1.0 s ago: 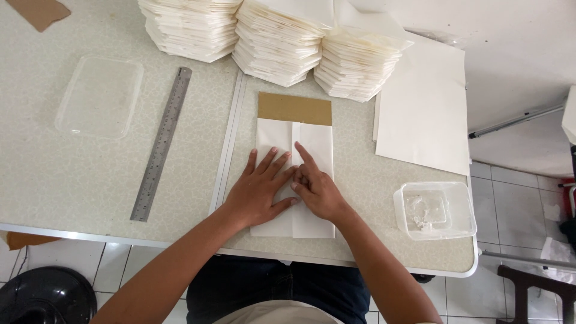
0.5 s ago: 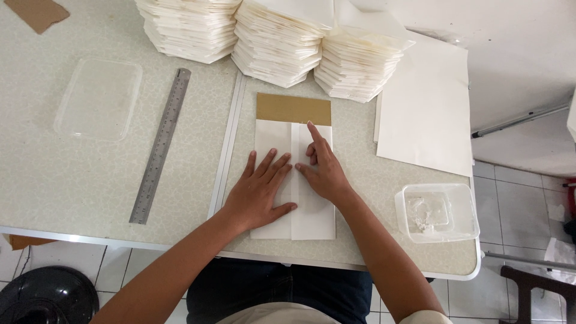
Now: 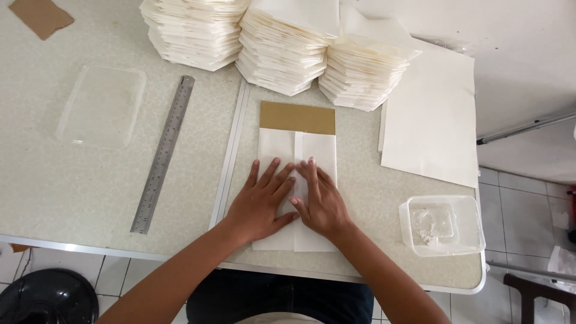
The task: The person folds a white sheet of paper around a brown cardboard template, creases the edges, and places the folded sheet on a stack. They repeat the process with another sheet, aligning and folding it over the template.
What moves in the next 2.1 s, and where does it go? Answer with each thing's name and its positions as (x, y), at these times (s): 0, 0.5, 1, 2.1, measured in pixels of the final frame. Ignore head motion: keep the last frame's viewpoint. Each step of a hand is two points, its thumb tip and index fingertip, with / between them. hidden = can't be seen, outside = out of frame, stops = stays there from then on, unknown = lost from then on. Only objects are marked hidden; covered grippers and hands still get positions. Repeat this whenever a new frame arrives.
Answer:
left hand: (300, 215)/(295, 182) (297, 213)/(295, 181) (286, 203)/(294, 179) (299, 186)/(300, 175)
right hand: (289, 200)/(307, 159) (291, 151)/(312, 114) (301, 207)/(316, 166) (310, 170)/(333, 149)

